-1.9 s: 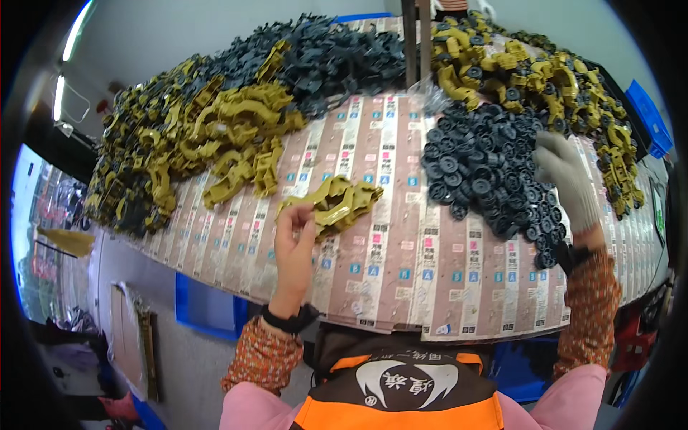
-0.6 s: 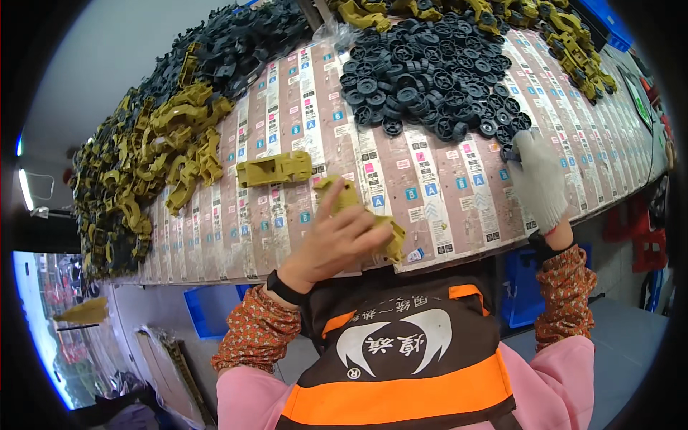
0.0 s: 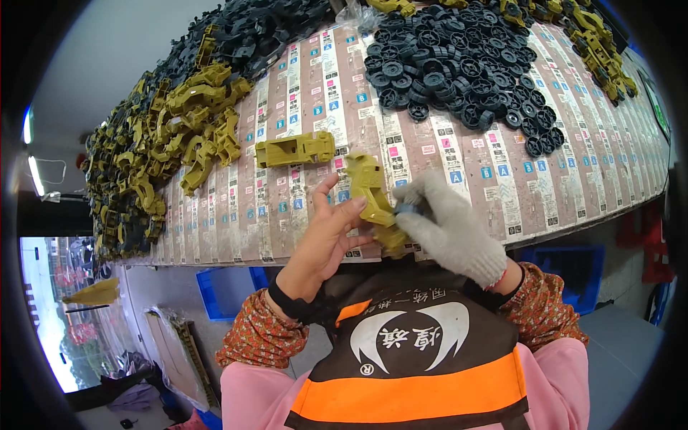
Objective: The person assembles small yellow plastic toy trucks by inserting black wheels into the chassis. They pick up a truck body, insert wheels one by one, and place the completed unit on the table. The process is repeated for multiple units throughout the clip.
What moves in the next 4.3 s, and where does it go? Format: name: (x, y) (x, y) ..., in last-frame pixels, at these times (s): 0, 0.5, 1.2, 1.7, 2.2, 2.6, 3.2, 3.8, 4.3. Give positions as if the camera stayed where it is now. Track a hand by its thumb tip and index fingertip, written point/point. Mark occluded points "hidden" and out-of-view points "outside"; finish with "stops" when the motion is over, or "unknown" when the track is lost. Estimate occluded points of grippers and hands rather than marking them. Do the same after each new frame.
yellow toy truck body: (375, 204) (373, 222) (394, 238) (397, 238) (412, 238) (424, 231) (386, 212) (379, 202) (379, 201)
black toy wheel: (409, 207) (419, 206) (428, 190) (428, 193) (417, 182) (409, 173) (396, 161) (378, 149) (381, 150)
black toy wheel: (533, 147) (533, 147) (533, 147) (533, 147) (533, 147) (533, 147) (531, 151) (424, 220) (424, 226)
left hand: (362, 200)/(343, 181) (366, 201)/(379, 187) (401, 218)/(395, 199) (405, 221)/(392, 197) (426, 241)/(402, 205) (438, 227)/(419, 191) (388, 190)/(388, 181) (381, 182)/(380, 170) (389, 199)/(376, 176)
right hand: (402, 217)/(410, 202) (421, 218)/(418, 199) (428, 204)/(424, 179) (430, 206)/(428, 178) (438, 234)/(439, 205) (487, 181)/(477, 168) (534, 152)/(537, 137) (428, 231)/(427, 212) (435, 235)/(429, 214)

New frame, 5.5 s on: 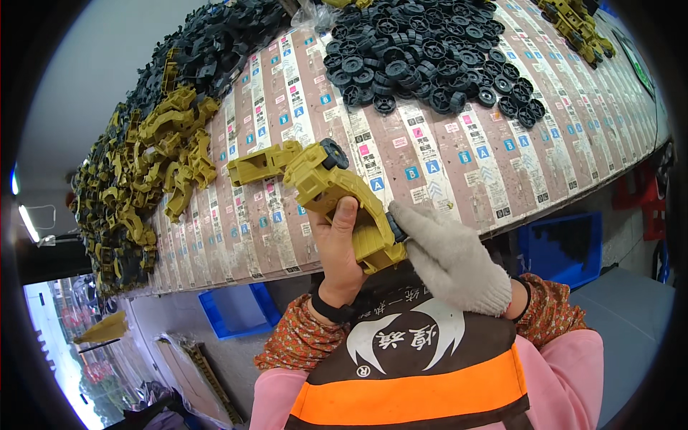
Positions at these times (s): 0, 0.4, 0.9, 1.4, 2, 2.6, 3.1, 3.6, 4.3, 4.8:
yellow toy truck body: (347, 206) (364, 218) (392, 227) (386, 197) (376, 221) (389, 227) (396, 223) (422, 227) (377, 210) (360, 204)
black toy wheel: (334, 154) (370, 166) hidden hidden hidden hidden hidden hidden hidden hidden
black toy wheel: (396, 226) (379, 208) (359, 187) (340, 167) (350, 182) (363, 194) (372, 201) (401, 204) (351, 195) (313, 189)
black toy wheel: (526, 118) (526, 118) (526, 118) (526, 118) (508, 115) (420, 182) (421, 196) (405, 183) (381, 164) (355, 158)
black toy wheel: hidden hidden hidden hidden hidden (529, 119) (529, 119) (529, 119) (508, 141) (417, 224)
left hand: (342, 199)/(341, 180) (384, 230)/(342, 185) (398, 216)/(403, 183) (351, 177)/(359, 152) (366, 192)/(372, 172) (399, 210)/(376, 170) (414, 223)/(378, 173) (436, 235)/(414, 174) (367, 182)/(366, 168) (352, 184)/(331, 165)
right hand: (415, 241)/(399, 199) (417, 251)/(391, 216) (414, 199)/(399, 142) (453, 205)/(455, 196) (513, 115)/(510, 101) (425, 190)/(423, 178) (427, 210)/(419, 187) (476, 177)/(467, 167) (506, 150)/(506, 137) (423, 234)/(415, 212)

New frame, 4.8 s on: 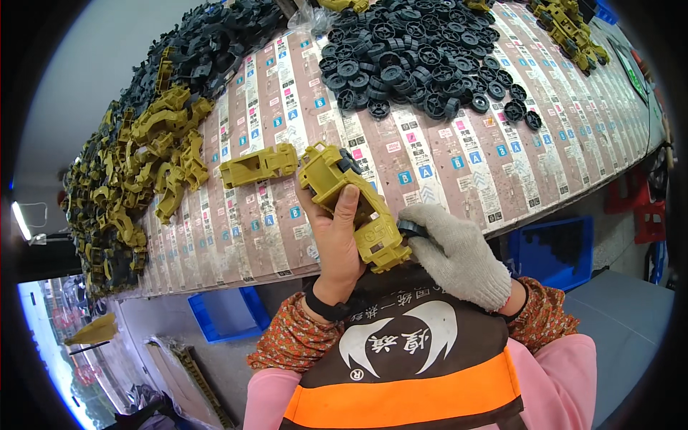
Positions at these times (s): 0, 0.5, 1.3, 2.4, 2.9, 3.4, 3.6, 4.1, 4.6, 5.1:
yellow toy truck body: (354, 207) (356, 207) (356, 166) hidden hidden hidden hidden hidden hidden hidden
yellow toy truck body: (258, 166) (258, 166) (258, 166) (257, 173) (286, 213) (318, 218) (347, 228) (375, 231) (388, 229) (360, 231)
black toy wheel: (308, 191) (313, 194) (321, 161) hidden hidden hidden hidden hidden hidden hidden
black toy wheel: (350, 161) (351, 162) (341, 124) hidden hidden hidden hidden hidden hidden hidden
black toy wheel: hidden hidden hidden hidden (459, 110) (467, 121) (429, 154) (395, 180) (415, 196) (368, 184)
left hand: (347, 187)/(326, 168) (359, 192)/(308, 165) (361, 162)/(311, 141) (264, 188)/(279, 156) (281, 217)/(281, 190) (305, 195)/(322, 177) (340, 201)/(344, 180) (386, 212)/(360, 181) (407, 228)/(382, 182) (363, 199)/(352, 179)
right hand: (417, 238)/(408, 216) (417, 237)/(406, 210) (390, 227)/(398, 163) (473, 85)/(466, 71) (473, 116)/(463, 102) (473, 125)/(475, 115) (435, 159)/(428, 148) (406, 196)/(398, 174) (419, 208)/(407, 187) (448, 109)/(441, 91)

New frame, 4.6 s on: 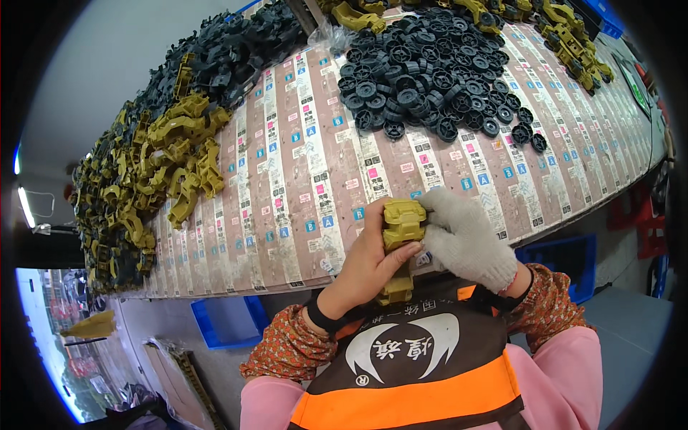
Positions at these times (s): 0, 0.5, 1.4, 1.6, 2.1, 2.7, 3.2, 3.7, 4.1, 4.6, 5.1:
yellow toy truck body: (400, 245) (372, 247) (275, 254) (281, 252) (279, 251) (277, 249) (275, 247) (278, 248) (281, 251) (290, 258) (334, 254)
black toy wheel: (426, 215) (382, 202) (273, 221) (282, 222) (289, 229) (288, 227) (289, 226) (285, 226) (279, 222) (288, 215) (343, 200)
small clear plastic bag: (330, 39) (330, 39) (330, 39) (330, 39) (331, 41) (326, 43) (333, 20) (326, 30) stops
left hand: (418, 244)/(395, 200) (377, 216)/(366, 196) (269, 234)/(263, 225) (285, 234)/(271, 224) (292, 243)/(276, 232) (291, 240)/(274, 230) (292, 240)/(273, 228) (290, 241)/(270, 229) (285, 236)/(267, 225) (281, 235)/(293, 226) (326, 221)/(336, 207)
right hand: (430, 226)/(419, 206) (458, 132)/(453, 114) (397, 61)/(392, 53) (365, 22)/(361, 13) (339, 30)/(337, 26) (337, 42)/(339, 40) outside (389, 4)/(394, 2) (419, 80)/(404, 59) (431, 122)/(421, 110) (430, 145)/(417, 132)

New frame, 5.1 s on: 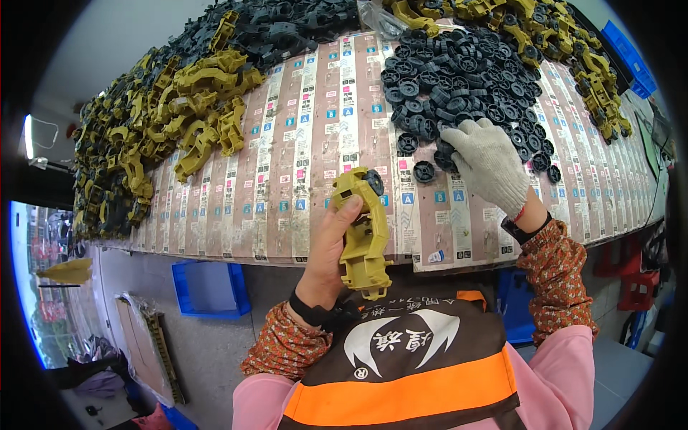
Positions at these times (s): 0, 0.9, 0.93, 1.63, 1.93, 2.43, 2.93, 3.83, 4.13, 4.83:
yellow toy truck body: (362, 232) (364, 220) (364, 220) (362, 219) (366, 225) (366, 226) (379, 259) (374, 225) (378, 236) (394, 239)
black toy wheel: (374, 183) (361, 171) (361, 170) (361, 173) (368, 181) (382, 179) (416, 230) hidden hidden hidden
black toy wheel: (446, 147) (420, 225) (416, 228) (401, 238) (397, 246) (391, 258) (379, 299) (349, 195) (357, 203) (376, 222)
black toy wheel: (424, 171) (424, 171) (424, 171) (424, 171) (424, 171) (421, 170) (417, 170) (430, 196) (424, 188) (425, 195)
left hand: (354, 200)/(364, 189) (349, 191)/(357, 184) (349, 191)/(356, 183) (366, 207)/(329, 178) (381, 231)/(327, 189) (367, 203)/(356, 175) (382, 243)/(391, 211) (363, 206)/(371, 192) (385, 226)/(375, 201) (404, 247)/(383, 193)
right hand: (461, 152)/(452, 137) (435, 235)/(427, 220) (431, 238)/(423, 223) (418, 257)/(407, 236) (424, 265)/(407, 240) (433, 177)/(428, 160) (419, 188)/(416, 157) (424, 207)/(420, 186) (414, 202)/(411, 182) (421, 234)/(418, 206)

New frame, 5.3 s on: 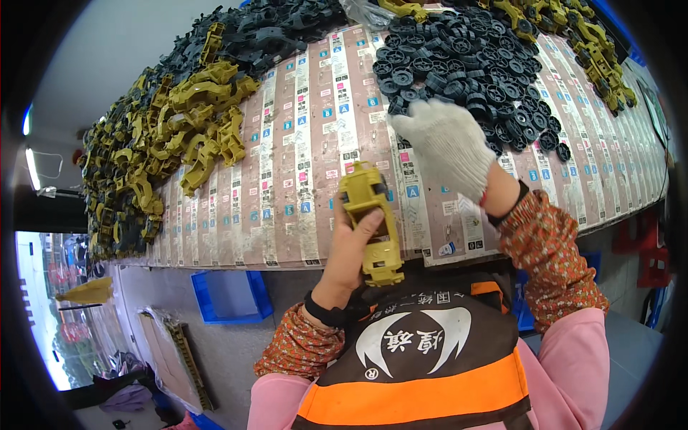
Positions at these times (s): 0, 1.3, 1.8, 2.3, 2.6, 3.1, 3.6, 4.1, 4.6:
yellow toy truck body: (371, 224) (338, 209) (344, 212) (354, 181) (413, 30) outside hidden hidden hidden
black toy wheel: (384, 187) (328, 168) (343, 174) (364, 62) (376, 5) hidden hidden hidden hidden
black toy wheel: (400, 126) (392, 223) (392, 228) hidden hidden hidden hidden hidden hidden
yellow toy truck body: hidden hidden hidden hidden hidden hidden hidden (341, 192) (335, 217)
yellow toy truck body: hidden hidden hidden hidden hidden hidden hidden (312, 165) (292, 169)
yellow toy truck body: hidden hidden hidden hidden hidden (163, 108) (168, 112) (271, 131) (273, 130)
yellow toy truck body: hidden (197, 167) (197, 167) (197, 167) (197, 167) (197, 167) (197, 167) (223, 182) (215, 175)
left hand: (381, 215)/(362, 189) (332, 198)/(328, 184) (354, 207)/(309, 184) (367, 180)/(317, 152) (317, 159)/(296, 136) (216, 177)/(206, 170) (186, 115)/(174, 120) (256, 126)/(251, 126) (256, 154)/(249, 140)
right hand: (418, 146)/(410, 137) (403, 234)/(391, 211) (405, 252)/(393, 222) (384, 238)/(390, 187) (424, 69)/(430, 68) outside (447, 57)/(432, 40) (418, 118)/(400, 99) (393, 226)/(371, 184)

